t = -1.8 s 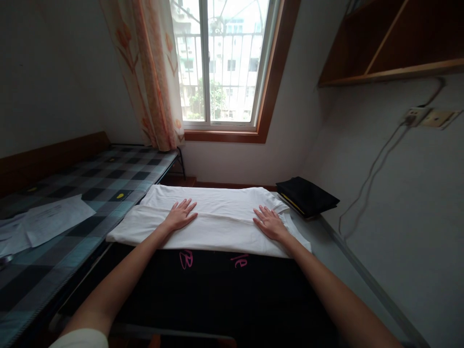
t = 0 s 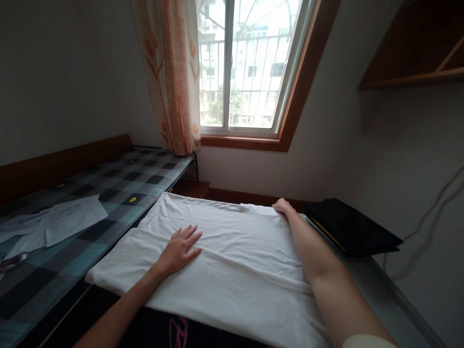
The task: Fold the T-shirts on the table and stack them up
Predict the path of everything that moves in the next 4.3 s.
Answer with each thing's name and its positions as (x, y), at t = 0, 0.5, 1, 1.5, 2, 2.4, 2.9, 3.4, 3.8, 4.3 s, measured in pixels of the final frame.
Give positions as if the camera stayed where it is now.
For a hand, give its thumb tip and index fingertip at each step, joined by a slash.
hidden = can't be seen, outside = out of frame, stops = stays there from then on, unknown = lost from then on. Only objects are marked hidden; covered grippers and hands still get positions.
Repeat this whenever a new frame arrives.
white T-shirt: (221, 261) (225, 259) (226, 268) (222, 265) (224, 265) (224, 255) (220, 254) (221, 255) (221, 253) (222, 250)
right hand: (268, 203)/(274, 204) (270, 191)/(270, 189) (291, 260)/(284, 256) (294, 235)/(294, 224) (294, 221)/(291, 215) (291, 211)/(290, 210) (292, 212)/(289, 211) (292, 212)/(290, 211) (291, 210)/(290, 209) (297, 209)/(295, 210)

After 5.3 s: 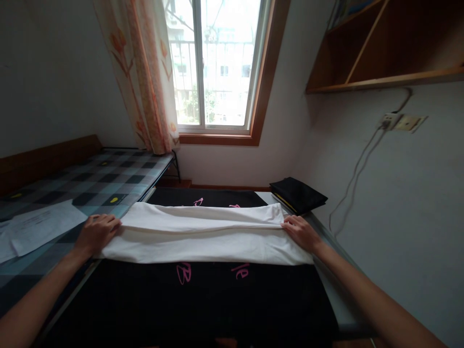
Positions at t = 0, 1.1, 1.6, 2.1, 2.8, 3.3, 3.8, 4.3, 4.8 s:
white T-shirt: (207, 235) (207, 234) (207, 234) (204, 234) (210, 236) (223, 235) (226, 235) (232, 233) (232, 233)
left hand: (118, 226)/(118, 228) (186, 219)/(186, 207) (154, 217)/(155, 208) (122, 221)/(117, 226) (166, 212)/(158, 211) (189, 229)/(185, 226) (179, 243)/(184, 237) (173, 261)/(174, 265) (189, 257)/(192, 258)
right hand: (284, 227)/(282, 229) (228, 218)/(231, 207) (260, 219)/(261, 212) (280, 236)/(277, 227) (279, 235)/(276, 226) (279, 231)/(275, 226) (186, 223)/(182, 221) (197, 202)/(193, 203) (198, 204)/(193, 204)

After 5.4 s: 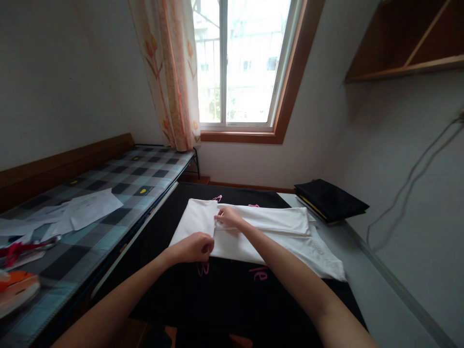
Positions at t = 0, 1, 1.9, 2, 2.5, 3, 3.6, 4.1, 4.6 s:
left hand: (205, 255)/(208, 256) (215, 229)/(211, 228) (220, 214)/(217, 210) (223, 215)/(221, 205) (217, 217)/(216, 211) (222, 216)/(223, 213) (226, 217)/(227, 215) (229, 218)/(232, 213) (233, 220)/(233, 216)

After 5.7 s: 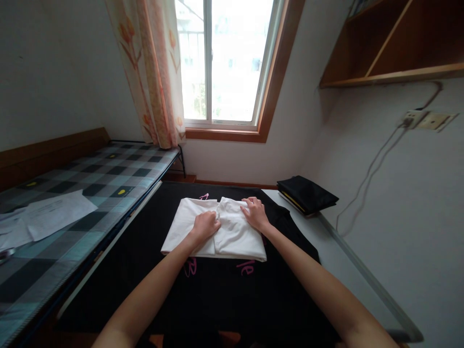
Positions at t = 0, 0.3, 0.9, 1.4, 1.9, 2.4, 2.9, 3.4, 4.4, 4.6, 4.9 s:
white T-shirt: (216, 229) (216, 229) (219, 229) (241, 228) (215, 229) (212, 226) (213, 228) (213, 227) (244, 218) (243, 218) (268, 213)
left hand: (217, 221)/(215, 222) (218, 217)/(217, 218) (227, 220)/(230, 211) (234, 229)/(234, 221) (212, 205)/(210, 203) (207, 200)/(204, 194) (212, 209)/(214, 204) (199, 202)/(200, 200) (203, 207)/(204, 207) stops
right hand: (243, 206)/(243, 201) (253, 215)/(256, 216) (255, 215)/(259, 216) (271, 211)/(275, 213) (219, 231)/(216, 216) (207, 247)/(206, 226) (223, 228)/(225, 220) (225, 237)/(229, 234) (263, 213)/(264, 208) (258, 221)/(263, 208) (286, 212)/(282, 196)

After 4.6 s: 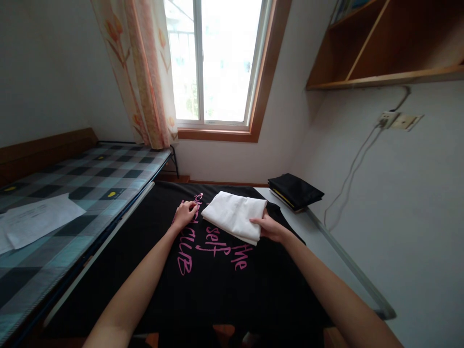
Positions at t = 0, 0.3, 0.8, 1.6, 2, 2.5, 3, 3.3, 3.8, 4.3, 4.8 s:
white T-shirt: (236, 216) (259, 209) (291, 161) (296, 186) stops
black T-shirt with pink lettering: (210, 251) (210, 251) (210, 251) (210, 251) (210, 251) (212, 248) (214, 233) (216, 225) (218, 218) stops
left hand: (197, 206)/(198, 207) (197, 206)/(198, 207) (197, 207)/(198, 208) (197, 208)/(198, 209) (198, 209)/(198, 209) (194, 228)/(191, 216) (182, 215)/(180, 204) (186, 199)/(183, 192) (187, 191)/(185, 186) (179, 198)/(178, 197) (161, 217)/(160, 209)
right hand: (250, 218)/(255, 205) (276, 208)/(272, 193) (307, 157)/(302, 148) (311, 187)/(327, 181) (285, 197)/(288, 186) (255, 246)/(253, 228) (248, 220)/(249, 208) (243, 204)/(244, 195) (244, 196)/(244, 190) (254, 200)/(254, 196) (267, 216)/(265, 210)

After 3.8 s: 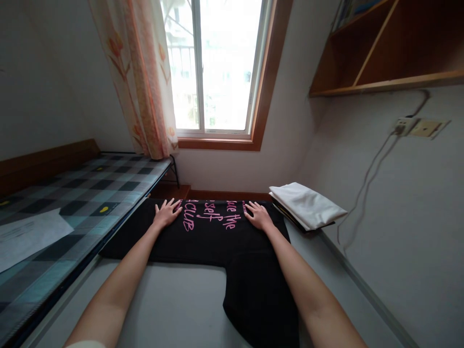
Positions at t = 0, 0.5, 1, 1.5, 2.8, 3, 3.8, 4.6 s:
black T-shirt with pink lettering: (216, 239) (216, 239) (216, 239) (219, 241) (208, 230) (208, 229) (206, 229) (204, 231)
left hand: (181, 208)/(180, 201) (172, 217)/(171, 214) (149, 240)/(150, 229) (216, 282)/(227, 271) (228, 263)/(231, 255) (228, 266)/(231, 261) (234, 264)/(233, 241) (112, 255)/(120, 249)
right hand: (244, 213)/(245, 205) (256, 218)/(256, 212) (272, 239)/(268, 230) (294, 288)/(288, 290) (276, 236)/(278, 242) (280, 241)/(283, 247) (239, 257)/(238, 239) (293, 259)/(281, 249)

